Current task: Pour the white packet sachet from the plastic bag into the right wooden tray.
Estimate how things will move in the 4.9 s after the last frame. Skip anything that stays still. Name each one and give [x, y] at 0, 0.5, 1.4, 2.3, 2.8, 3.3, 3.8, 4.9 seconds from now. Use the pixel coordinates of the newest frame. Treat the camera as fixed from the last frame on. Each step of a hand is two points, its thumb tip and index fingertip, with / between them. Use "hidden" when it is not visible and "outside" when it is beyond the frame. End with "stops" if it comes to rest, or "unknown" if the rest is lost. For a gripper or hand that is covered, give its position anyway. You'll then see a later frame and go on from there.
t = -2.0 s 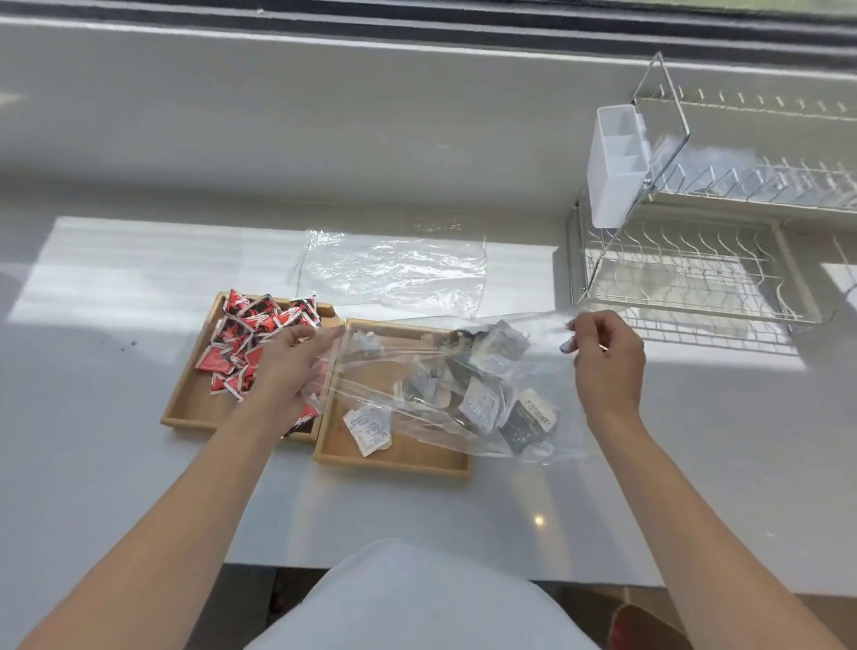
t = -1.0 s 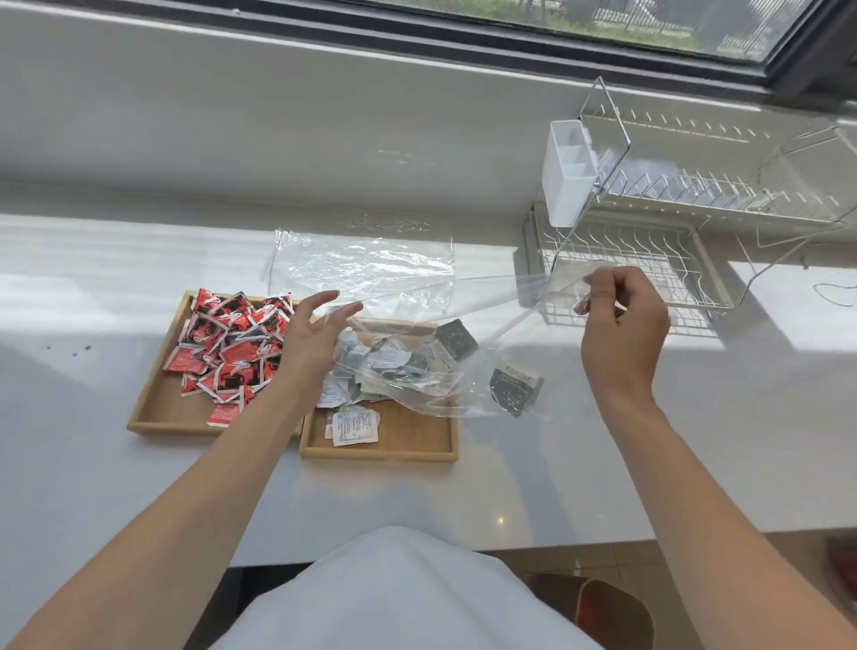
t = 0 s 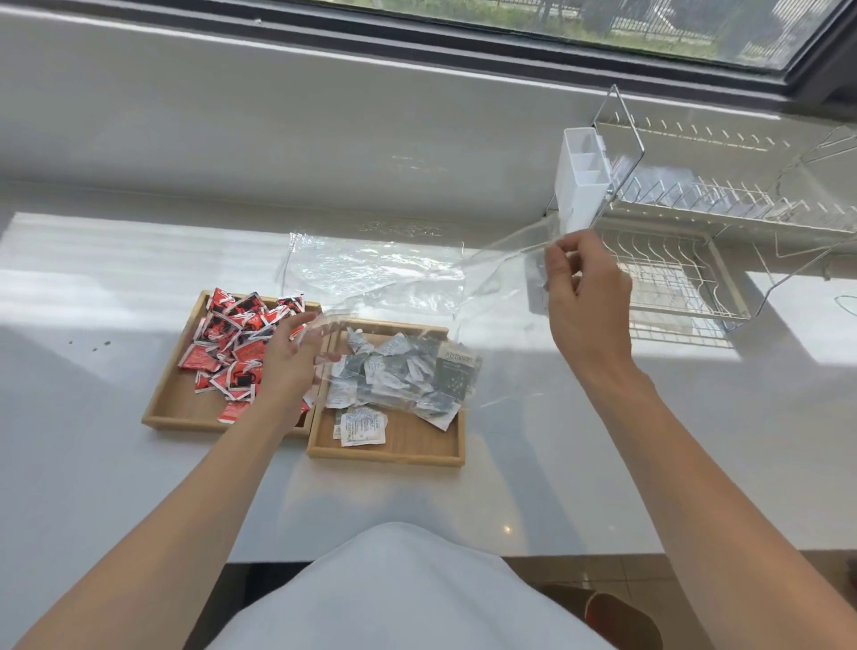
clear plastic bag: [458, 324] [463, 326] [464, 324] [382, 249] [373, 238] [383, 244] [377, 248] [386, 260]
left hand: [317, 327]/[316, 315] [318, 328]/[318, 312] [317, 316]/[318, 298] [285, 268]/[287, 291] [305, 242]/[298, 235] [318, 244]/[309, 242] [319, 256]/[275, 213] [367, 266]/[363, 238]
right hand: [558, 248]/[553, 258] [567, 256]/[561, 260] [587, 247]/[577, 253] [507, 243]/[518, 242] [454, 251]/[466, 243] [461, 256]/[463, 228] [449, 264]/[465, 236] [422, 265]/[429, 248]

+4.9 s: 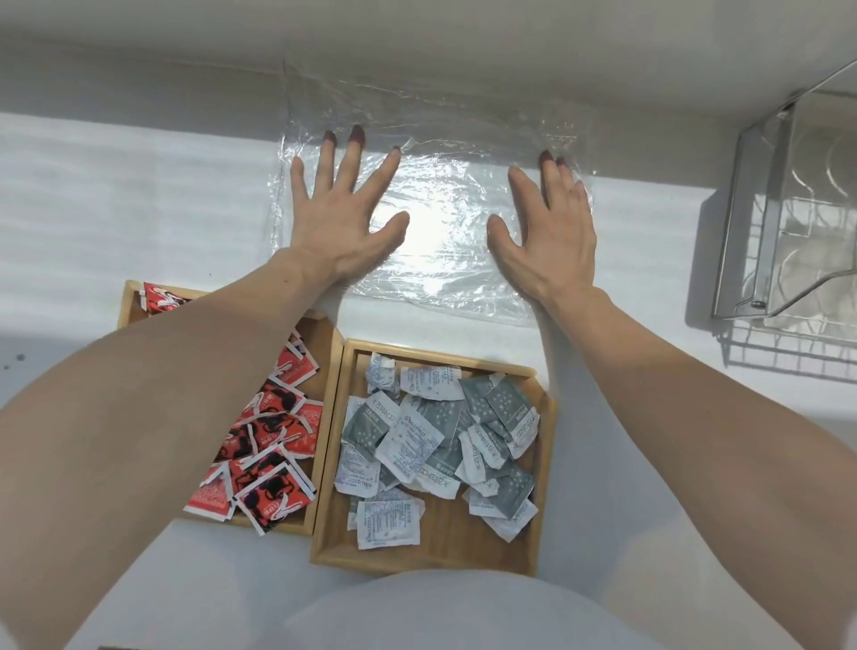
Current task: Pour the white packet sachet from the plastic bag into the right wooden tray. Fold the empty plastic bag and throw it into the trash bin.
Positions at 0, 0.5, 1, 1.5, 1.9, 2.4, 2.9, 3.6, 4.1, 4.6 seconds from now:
clear plastic bag: [435, 201] [431, 200] [439, 203] [435, 221] [432, 204] [374, 103] hidden hidden hidden hidden
clear plastic bag: [431, 225] [431, 225] [438, 215] [433, 230] [426, 223] [377, 155] hidden hidden hidden hidden
left hand: [401, 214]/[396, 152] [396, 240]/[388, 152] [426, 182]/[418, 129] [432, 172]/[421, 118] [391, 144]/[397, 112] outside/[192, 32] unknown
right hand: [501, 216]/[517, 173] [497, 226]/[510, 173] [528, 234]/[578, 196] [513, 273]/[523, 266] [538, 258]/[540, 236] unknown

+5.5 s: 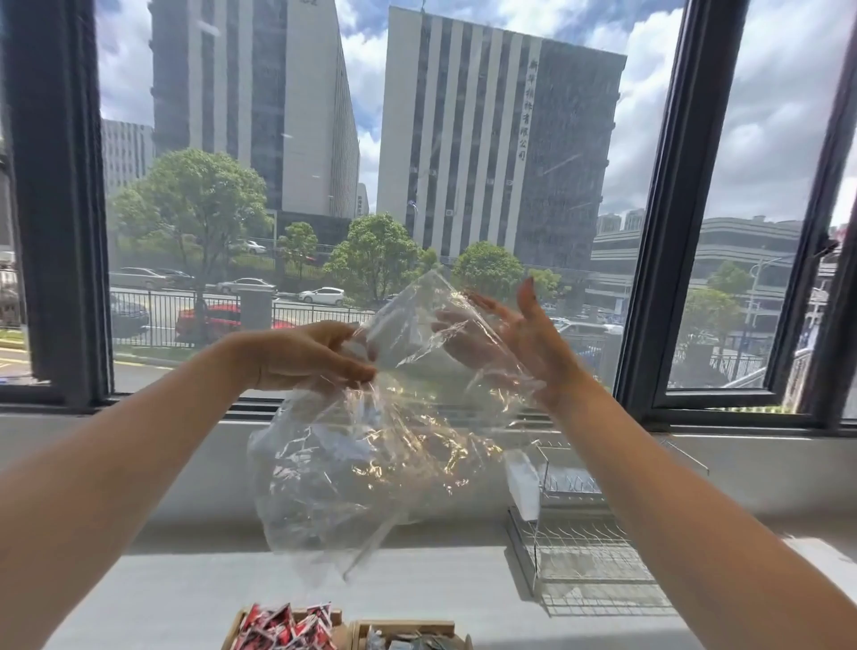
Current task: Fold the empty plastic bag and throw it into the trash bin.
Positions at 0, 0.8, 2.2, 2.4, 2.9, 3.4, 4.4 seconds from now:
clear plastic bag: [388, 422] [391, 345] [375, 356] [367, 352] [334, 397] [575, 584] outside
clear plastic bag: [386, 429] [391, 350] [375, 359] [367, 354] [334, 400] [575, 588] outside
left hand: [367, 383]/[375, 365] [354, 343]/[357, 328] [330, 360]/[329, 312] [318, 353]/[323, 331] [301, 421]/[308, 369] [526, 617]/[526, 509] outside
right hand: [515, 280]/[457, 300] [430, 352]/[421, 328] [432, 333]/[424, 328] [432, 304]/[420, 292] [362, 434]/[383, 329] [633, 642]/[630, 560] outside

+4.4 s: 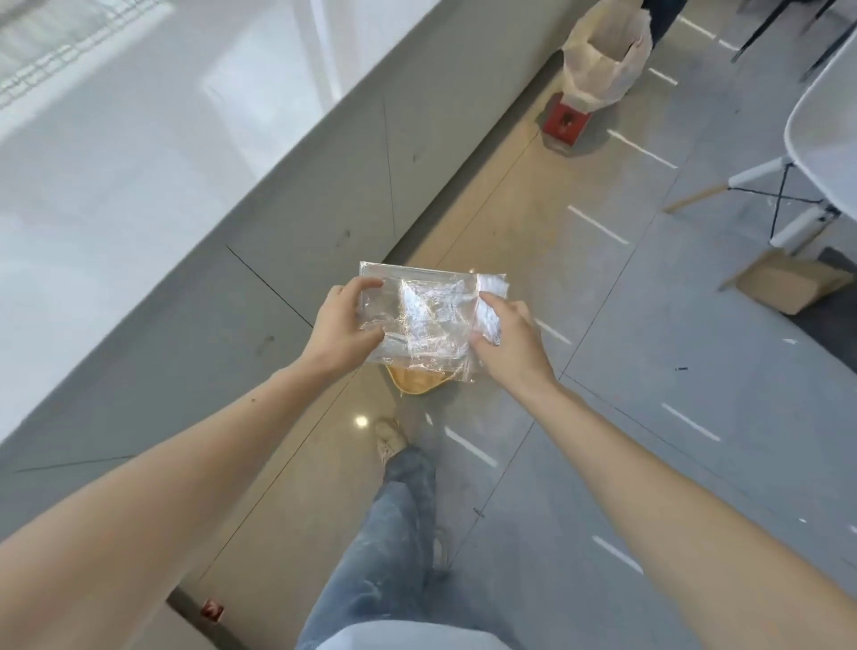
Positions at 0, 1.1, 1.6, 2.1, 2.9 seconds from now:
clear plastic bag: [428, 319] [427, 336] [420, 335] stops
clear plastic bag: [428, 322] [427, 337] [420, 336] stops
left hand: [373, 330]/[382, 287] [395, 329]/[404, 315] [395, 328]/[402, 313] [396, 338]/[403, 321] [407, 338]/[404, 329]
right hand: [474, 336]/[480, 296] [440, 359]/[445, 354] [430, 361]/[432, 360] [429, 362]/[432, 363] [428, 355]/[429, 353]

